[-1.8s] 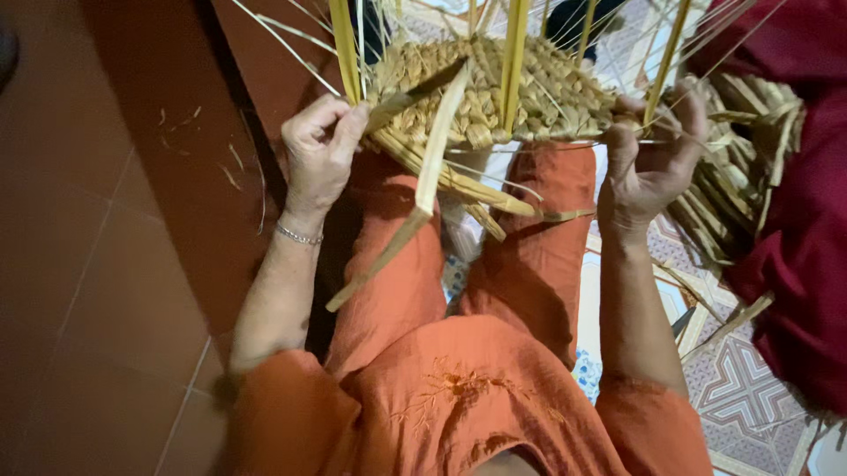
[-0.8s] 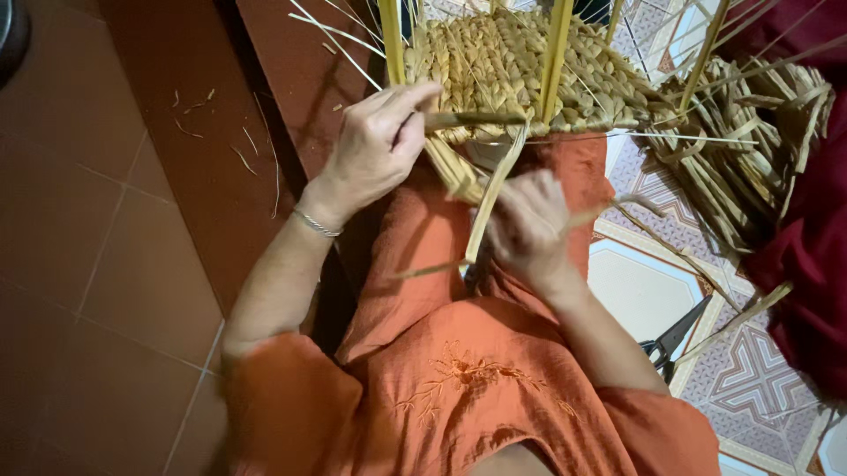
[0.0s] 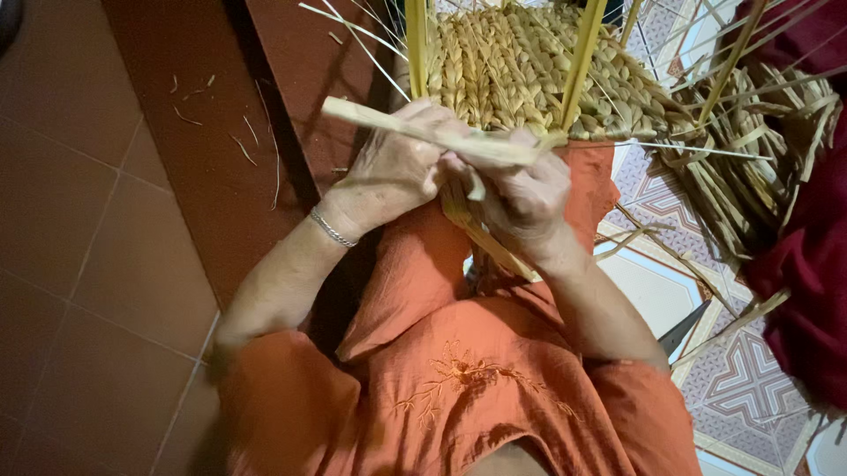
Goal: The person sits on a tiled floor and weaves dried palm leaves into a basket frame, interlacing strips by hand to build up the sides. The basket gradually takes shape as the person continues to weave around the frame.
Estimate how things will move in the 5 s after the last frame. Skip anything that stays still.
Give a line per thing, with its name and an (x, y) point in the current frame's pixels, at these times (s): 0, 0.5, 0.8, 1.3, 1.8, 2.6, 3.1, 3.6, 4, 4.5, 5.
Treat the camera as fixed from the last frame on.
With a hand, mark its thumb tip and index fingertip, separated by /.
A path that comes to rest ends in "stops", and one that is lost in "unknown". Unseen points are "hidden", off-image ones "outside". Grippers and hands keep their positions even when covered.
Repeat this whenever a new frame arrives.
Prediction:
woven palm basket on a frame: (543, 73) (543, 72) (538, 70) (534, 74) (525, 75) (528, 64) (525, 73) (524, 69) (517, 63) (512, 72) (523, 70)
left hand: (457, 145)/(468, 138) (459, 116)/(450, 114) (461, 101)/(445, 26) (463, 125)/(476, 114) (476, 119)/(476, 112) (446, 122)/(437, 105) (436, 127)/(426, 127) (431, 116)/(426, 113) (446, 107)/(420, 66) (469, 127)/(463, 120) (453, 134)/(472, 127)
right hand: (466, 151)/(464, 146) (504, 158)/(531, 169) (496, 163)/(494, 179) (520, 154)/(518, 155) (475, 170)/(509, 175) (516, 134)/(519, 134) (502, 133)/(513, 135) (487, 124)/(501, 124) (469, 95)/(492, 86) (456, 199)/(489, 168) (506, 148)/(509, 131)

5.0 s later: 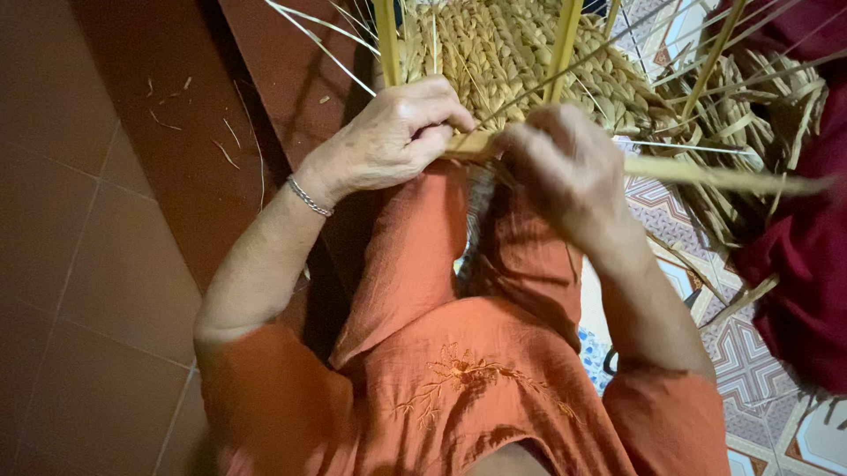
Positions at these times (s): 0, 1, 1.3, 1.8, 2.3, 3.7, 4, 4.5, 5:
left hand: (446, 133)/(464, 125) (479, 160)/(453, 141) (467, 165)/(458, 135) (473, 164)/(451, 141) (455, 169)/(446, 162) (448, 106)/(467, 64) (455, 104)/(447, 29) (474, 134)/(490, 109) (493, 156)/(499, 135)
right hand: (500, 146)/(503, 130) (520, 143)/(529, 140) (537, 135)/(529, 148) (543, 114)/(531, 106) (480, 125)/(527, 137) (492, 184)/(497, 154) (509, 136)/(524, 127) (527, 150)/(540, 132) (532, 133)/(559, 137)

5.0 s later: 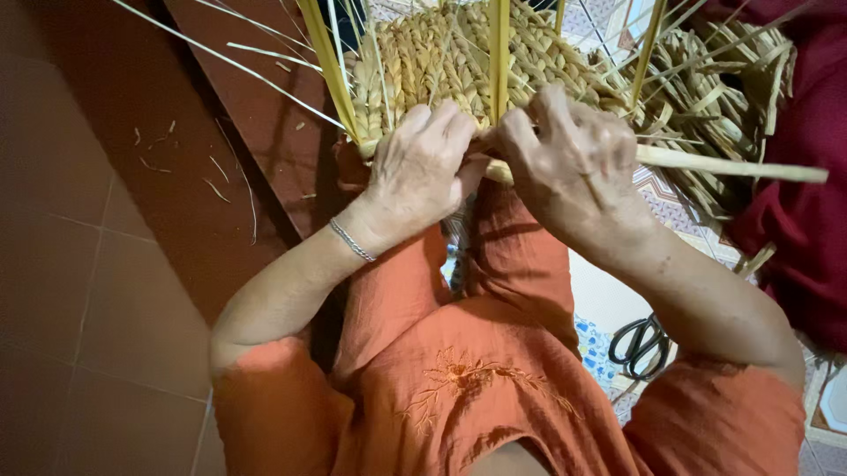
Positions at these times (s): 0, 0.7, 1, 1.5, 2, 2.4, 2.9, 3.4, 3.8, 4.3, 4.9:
woven palm basket on a frame: (474, 71) (480, 75) (473, 73) (474, 78) (509, 71) (518, 71) (508, 69) (480, 61) (473, 60) (470, 59) (477, 62)
dried palm leaf strip: hidden hidden hidden hidden hidden (650, 134) (708, 112) (616, 137) (596, 136) (564, 125) (577, 137)
left hand: (465, 159)/(464, 138) (451, 164)/(464, 146) (457, 124)/(451, 121) (463, 122)/(462, 110) (453, 121)/(457, 111) (454, 137)/(460, 125) (452, 133)/(453, 119) (444, 145)/(448, 133) (442, 151)/(439, 148) (446, 103)/(440, 72) (461, 145)/(481, 115)
right hand: (494, 131)/(522, 130) (474, 139)/(531, 137) (469, 146)/(514, 170) (525, 160)/(530, 165) (626, 140)/(631, 142) (614, 110)/(613, 98) (696, 69)/(696, 60) (546, 149)/(544, 132) (466, 134)/(504, 138) (505, 140)/(503, 134) (594, 127)/(599, 124)

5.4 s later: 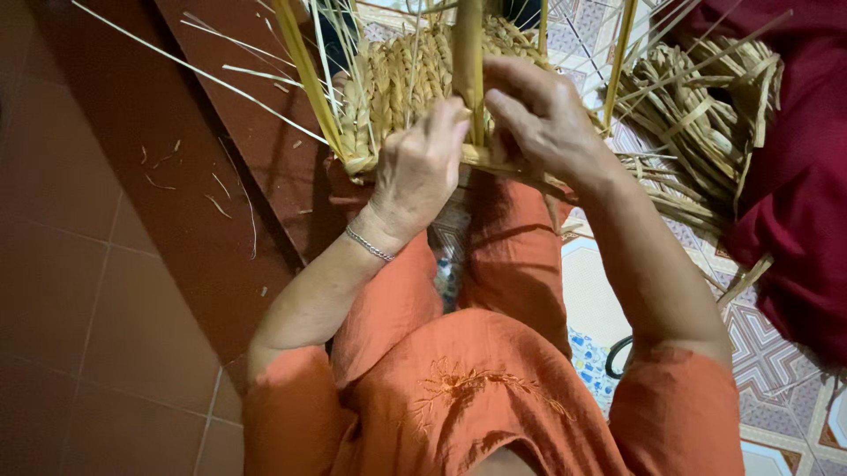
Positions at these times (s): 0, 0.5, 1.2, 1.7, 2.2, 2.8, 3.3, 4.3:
dried palm leaf strip: (576, 182) (590, 179) (593, 172) (585, 173) (576, 156) (598, 174) (597, 177) (625, 182)
left hand: (463, 124)/(456, 108) (456, 174)/(462, 105) (447, 164)/(463, 132) (443, 168)/(457, 128) (328, 99)/(327, 114) (306, 94)/(311, 101) (317, 91)/(320, 96) (465, 165)/(490, 138)
right hand: (488, 93)/(468, 69) (508, 98)/(506, 100) (507, 128)/(512, 103) (605, 181)/(576, 163) (622, 170)/(596, 182) (629, 214)/(608, 200) (711, 240)/(676, 236) (546, 202)/(543, 201)

